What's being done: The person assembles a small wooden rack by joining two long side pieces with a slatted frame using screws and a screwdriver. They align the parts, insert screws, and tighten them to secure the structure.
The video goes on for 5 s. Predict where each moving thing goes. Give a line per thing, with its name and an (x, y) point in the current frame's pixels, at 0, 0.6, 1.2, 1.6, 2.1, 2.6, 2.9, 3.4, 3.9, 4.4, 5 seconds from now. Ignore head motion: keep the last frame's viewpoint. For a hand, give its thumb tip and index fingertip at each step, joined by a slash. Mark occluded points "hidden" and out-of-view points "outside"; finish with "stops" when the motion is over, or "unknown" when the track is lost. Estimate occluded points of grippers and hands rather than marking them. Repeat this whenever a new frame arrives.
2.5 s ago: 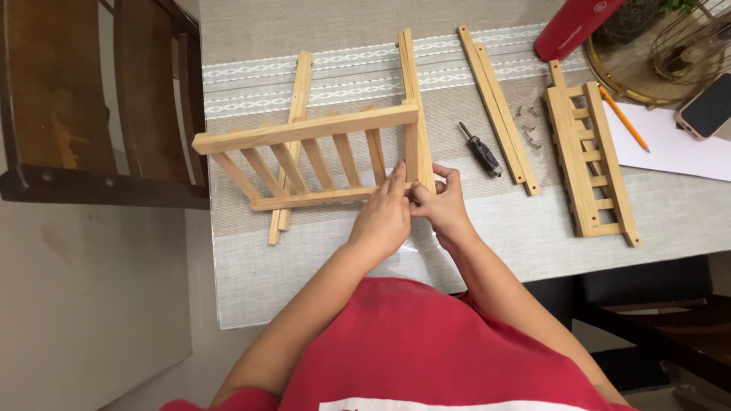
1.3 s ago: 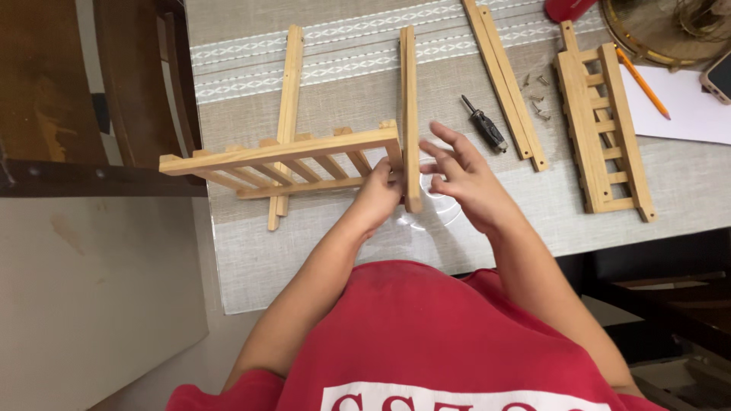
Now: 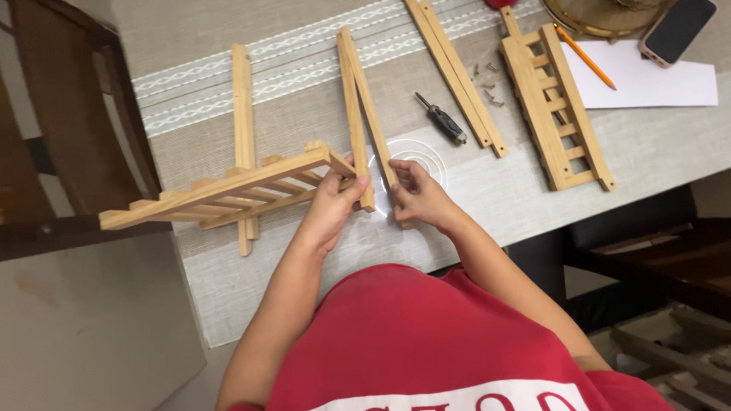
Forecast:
slatted wooden frame: (242, 196) (239, 196) (241, 194) (245, 193) (248, 193) (253, 195) (252, 196) (249, 174) (253, 171) (259, 173) (274, 194)
hinged pair of wooden side bars: (363, 123) (368, 123) (367, 118) (365, 120) (367, 125) (367, 126) (364, 127) (362, 126) (355, 128) (349, 128) (344, 124)
small metal screw: hidden hidden (386, 153) (368, 160) (372, 162) hidden hidden hidden hidden hidden hidden
left hand: (364, 175)/(359, 156) (358, 170)/(357, 150) (352, 168)/(355, 149) (354, 170)/(358, 151) (355, 173)/(361, 153) (360, 174)/(364, 154) (359, 173)/(361, 152) (347, 156)/(361, 143) (349, 148)/(359, 137) (357, 164)/(358, 155) (375, 185)/(359, 161)
right hand: (394, 186)/(391, 165) (505, 112)/(506, 100) (395, 157)/(396, 151) (376, 162)/(376, 155) (378, 165)/(380, 157) (382, 163)/(384, 164) (375, 181)/(376, 158) (379, 174)/(388, 149) (379, 179)/(386, 157) (378, 185)/(382, 171) (370, 180)/(373, 170)

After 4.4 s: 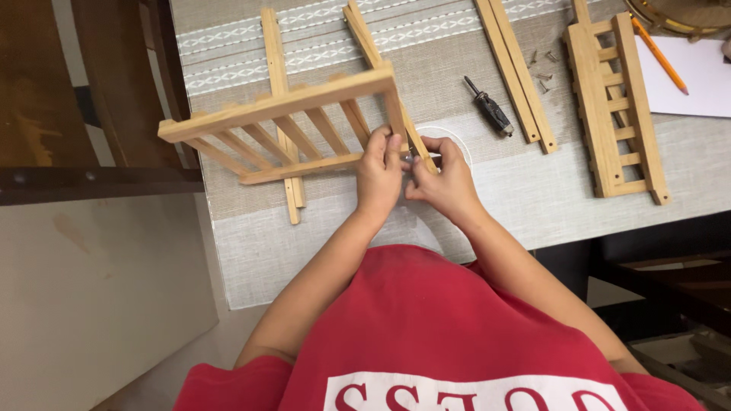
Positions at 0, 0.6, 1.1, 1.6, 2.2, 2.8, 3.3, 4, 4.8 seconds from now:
slatted wooden frame: (297, 135) (309, 159) (310, 159) (298, 176) (291, 156) (289, 159) stops
black-handled screwdriver: (490, 107) (490, 107) (490, 107) (490, 107) (490, 107) (490, 107) (492, 102) (450, 158) (447, 149)
left hand: (398, 136)/(400, 127) (413, 160)/(399, 134) (389, 160)/(395, 156) (387, 136)/(401, 137) (372, 146)/(386, 149) stops
right hand: (416, 160)/(423, 146) (407, 155)/(412, 145) (397, 151)/(411, 145) (423, 148)/(418, 135) (413, 166)/(406, 153) (421, 163)/(416, 146) (487, 123)/(500, 98) (458, 165)/(452, 157) (455, 155)/(453, 147)

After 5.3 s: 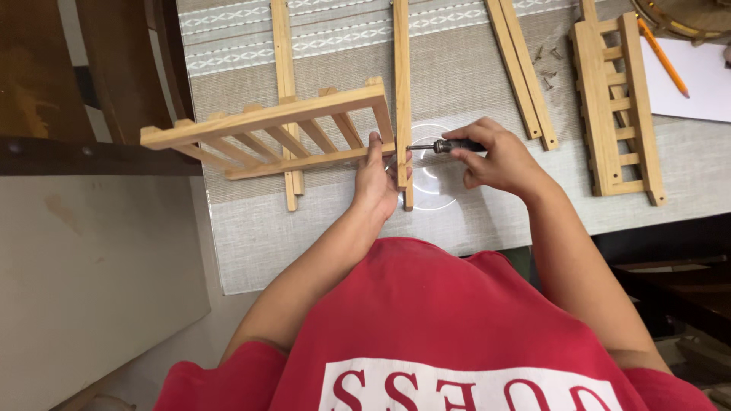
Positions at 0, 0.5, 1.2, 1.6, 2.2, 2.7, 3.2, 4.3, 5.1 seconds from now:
slatted wooden frame: (284, 137) (286, 135) (301, 84) (368, 64) (363, 63) (380, 58) (391, 69) (423, 44) (411, 44)
hinged pair of wooden side bars: (402, 94) (402, 97) (407, 98) (425, 95) (456, 115) (483, 124) (487, 112) (471, 109) (459, 117)
black-handled screwdriver: (449, 146) (443, 152) (433, 169) (437, 176) (477, 160) (513, 149) (515, 139) (485, 172) (474, 173)
left hand: (373, 135)/(390, 143) (372, 135)/(389, 141) (379, 137)/(383, 142) (400, 130)/(395, 134) (414, 120)/(430, 130) (426, 121)/(449, 131) (421, 105)/(450, 128) (421, 114)/(424, 109) (408, 112)/(411, 108)
right hand: (453, 158)/(448, 144) (446, 159)/(450, 147) (435, 179)/(431, 166) (435, 183)/(434, 168) (478, 176)/(478, 151) (517, 165)/(513, 133) (507, 150)/(509, 130) (470, 182)/(487, 164) (459, 181)/(474, 169)

